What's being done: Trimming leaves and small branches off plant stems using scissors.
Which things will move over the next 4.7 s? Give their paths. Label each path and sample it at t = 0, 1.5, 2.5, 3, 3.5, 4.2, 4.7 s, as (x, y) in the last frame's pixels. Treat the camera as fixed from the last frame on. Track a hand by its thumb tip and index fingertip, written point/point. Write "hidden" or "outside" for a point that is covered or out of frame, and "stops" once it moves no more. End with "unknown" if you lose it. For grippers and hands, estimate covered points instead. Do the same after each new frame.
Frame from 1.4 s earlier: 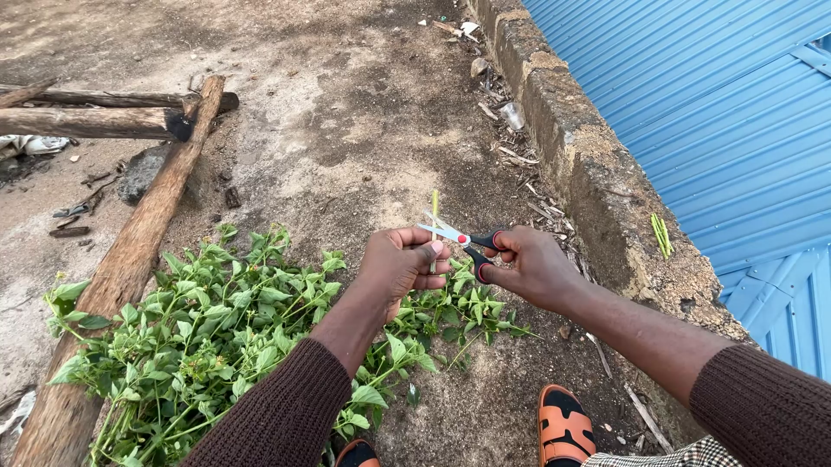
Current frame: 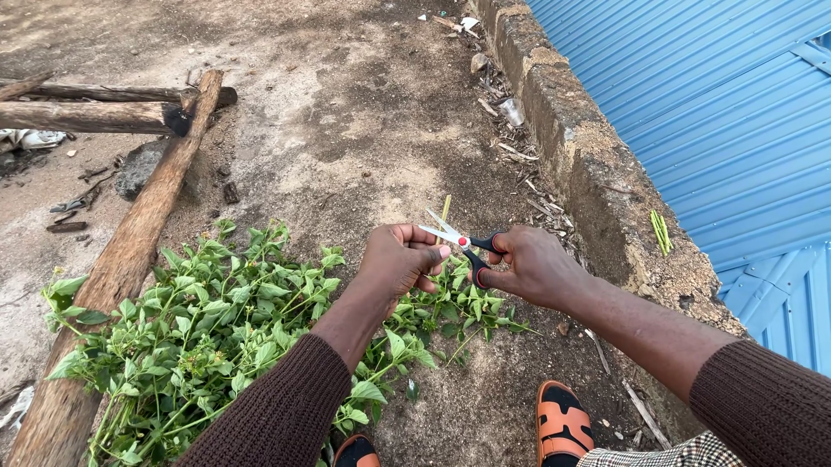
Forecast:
black and red scissors: (464, 243) (485, 200) (623, 187) (574, 218) (609, 208) (508, 293) (500, 247)
short bare green stem: (444, 217) (391, 192) (642, 164) (574, 200) (659, 251) stops
leafy green sprig with buds: hidden hidden hidden (459, 304) (459, 304) (482, 291) (466, 276)
left hand: (444, 252)/(438, 245) (408, 205)/(418, 209) (505, 209)/(509, 213) (505, 236)/(508, 239) (509, 225)/(512, 225) (479, 254)/(481, 258) (465, 216)/(468, 220)
right hand: (481, 280)/(507, 275) (479, 240)/(480, 248) (602, 219)/(616, 207) (570, 246)/(583, 240) (592, 234)/(611, 232) (511, 319)/(528, 297) (500, 278)/(511, 259)

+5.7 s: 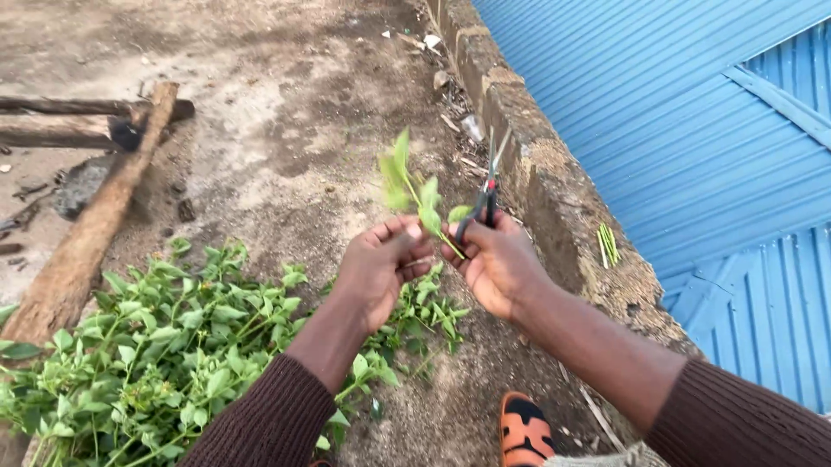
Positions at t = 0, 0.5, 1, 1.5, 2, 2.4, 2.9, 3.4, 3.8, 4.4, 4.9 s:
black and red scissors: (491, 185) (465, 201) (458, 204) (466, 264) (432, 282) (432, 278) (466, 211) (473, 205) (464, 210) (455, 218) (439, 233)
leafy green sprig with buds: (421, 204) (428, 234) (418, 213) (386, 181) (385, 174) (392, 175) (396, 187) (404, 201) (414, 205) (412, 218) (399, 229)
left hand: (416, 225)/(418, 224) (438, 245)/(443, 266) (439, 270)/(439, 270) (402, 251)/(403, 245) (404, 252)/(405, 244) (410, 254)/(410, 245) (417, 254)/(414, 251) (437, 264)/(427, 268) (448, 281)/(438, 278) (443, 272)/(441, 268) (434, 268)/(433, 267)
right hand: (461, 225)/(471, 214) (450, 243)/(468, 216) (444, 247)/(458, 216) (465, 281)/(468, 301) (439, 317)/(439, 320) (438, 312)/(439, 318) (448, 257)/(444, 262) (439, 243)/(457, 230) (442, 259)/(455, 236) (438, 254)/(450, 228) (435, 264)/(444, 235)

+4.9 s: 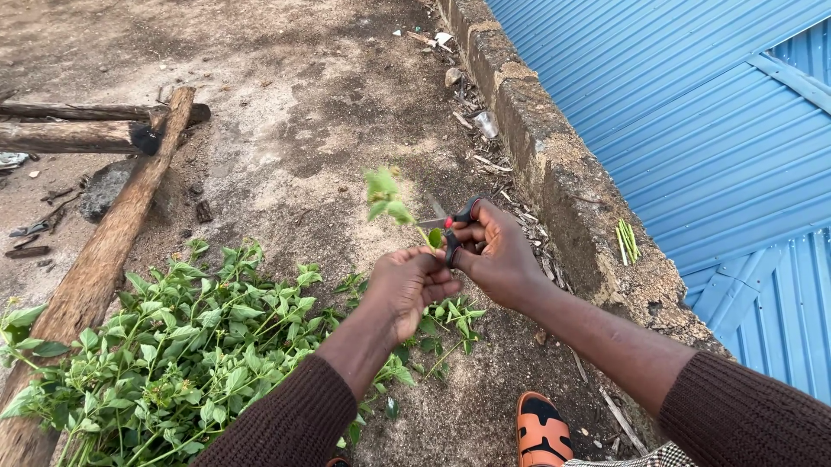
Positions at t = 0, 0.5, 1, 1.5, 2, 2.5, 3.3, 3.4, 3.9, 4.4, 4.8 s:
black and red scissors: (449, 223) (511, 175) (499, 176) (481, 196) (475, 186) (458, 199) (448, 200) (444, 203) (480, 176) (514, 159) (514, 165)
leafy green sprig with buds: (408, 217) (401, 210) (411, 205) (418, 199) (405, 209) (422, 217) (420, 219) (419, 218) (388, 232) (397, 227) (402, 226)
left hand: (444, 259)/(443, 258) (437, 259)/(431, 260) (442, 267)/(436, 260) (439, 252)/(441, 250) (430, 238)/(433, 241) (441, 246)/(445, 253) (445, 247)/(447, 252) (444, 249)/(447, 255) (418, 247)/(422, 252) stops
right hand: (445, 254)/(454, 225) (473, 215)/(489, 203) (465, 210)/(490, 198) (446, 237)/(463, 223) (443, 233)/(465, 212) (439, 237)/(459, 214) (442, 238)/(455, 212) (442, 240)/(453, 214) (456, 217)/(476, 197) (482, 196)/(504, 182) (481, 205)/(503, 191)

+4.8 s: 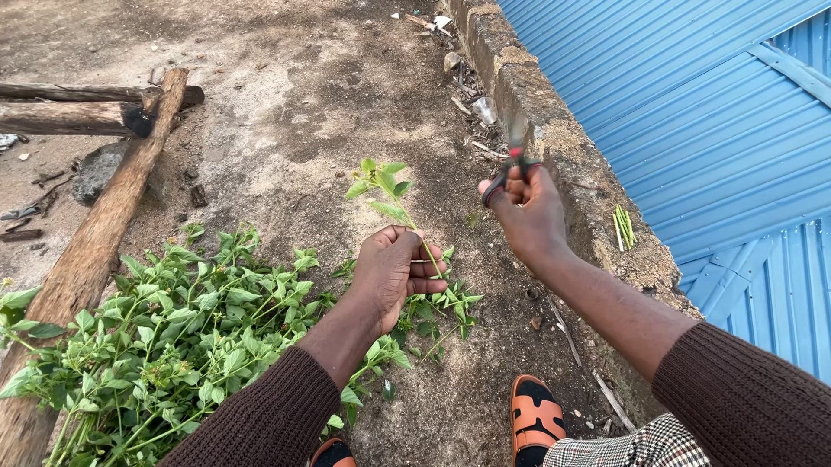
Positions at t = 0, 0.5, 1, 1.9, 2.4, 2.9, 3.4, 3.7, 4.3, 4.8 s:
black and red scissors: (515, 153) (449, 186) (458, 182) (450, 192) (473, 174) (503, 158) (505, 153) (496, 165) (470, 182) (445, 216)
leafy green sprig with buds: (403, 213) (405, 201) (422, 197) (402, 208) (384, 214) (385, 215) (399, 214) (401, 213) (425, 212) (441, 227)
left hand: (421, 235)/(423, 240) (428, 238)/(431, 247) (444, 247)/(441, 251) (428, 229)/(429, 232) (407, 222)/(415, 224) (402, 221)/(407, 224) (407, 219)/(415, 227) (410, 224)/(420, 219) (437, 233)/(436, 241) (446, 238)/(442, 247)
right hand: (482, 193)/(504, 179) (432, 228)/(448, 209) (444, 228)/(458, 209) (439, 239)/(452, 206) (449, 220)/(468, 199) (483, 202)/(499, 180) (492, 192)/(509, 171) (482, 208)/(498, 192) (460, 210)/(480, 188) (452, 238)/(464, 203)

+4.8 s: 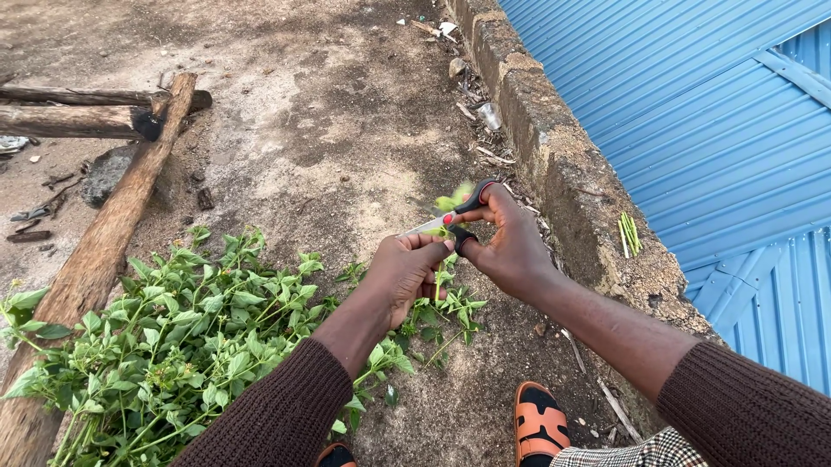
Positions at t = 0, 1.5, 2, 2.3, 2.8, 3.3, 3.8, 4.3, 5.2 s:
black and red scissors: (449, 221) (459, 191) (453, 191) (452, 190) (478, 180) (537, 147) (495, 169) (516, 158) (428, 218)
leafy green sprig with buds: (445, 231) (444, 217) (450, 218) (450, 217) (441, 213) (410, 208) (414, 206) (414, 208) (433, 195)
left hand: (451, 243)/(446, 252) (440, 239)/(441, 244) (446, 241)/(447, 245) (447, 241)/(446, 245) (441, 235)/(443, 237) (413, 234)/(414, 237) (415, 229)/(416, 237) (415, 229)/(420, 235) (434, 230)/(441, 225)
right hand: (456, 243)/(469, 208) (450, 234)/(463, 209) (451, 240)/(464, 210) (455, 240)/(465, 206) (453, 225)/(462, 213) (502, 193)/(522, 179) (481, 212)/(498, 194) (478, 187)/(468, 204) (445, 257)/(457, 247)

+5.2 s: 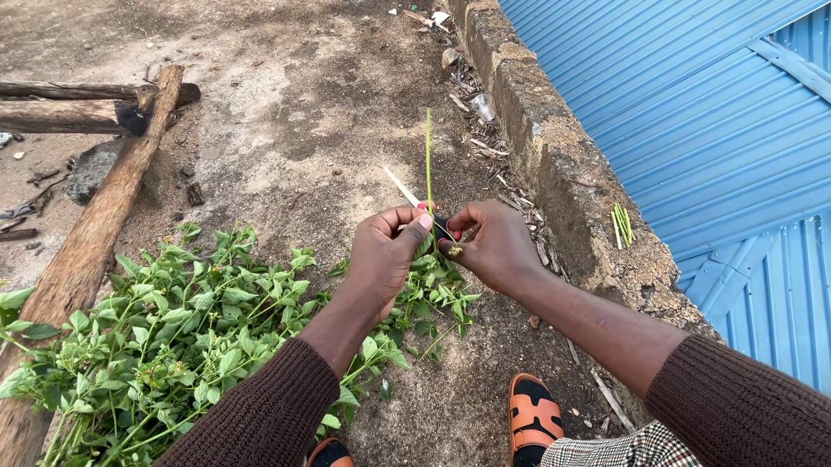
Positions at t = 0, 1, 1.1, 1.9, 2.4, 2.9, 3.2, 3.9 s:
black and red scissors: (426, 211) (446, 228) (456, 221) (508, 201) (488, 207) (486, 208) (496, 205) (519, 194)
leafy green sprig with buds: (430, 188) (450, 198) (446, 198) (422, 181) (427, 187) (442, 192) (431, 188) (434, 193)
left hand: (431, 223)/(438, 218) (445, 231)/(449, 234) (443, 228)/(447, 231) (424, 207)/(429, 212) (428, 212)/(433, 215) (442, 220)/(446, 229) (429, 214)/(433, 215) (432, 220)/(433, 229)
right hand: (443, 250)/(455, 240) (447, 209)/(426, 215) (452, 209)/(437, 218) (457, 202)/(455, 193) (440, 227)/(437, 221) (451, 219)/(454, 229) (457, 209)/(455, 212) (487, 179)/(487, 174)

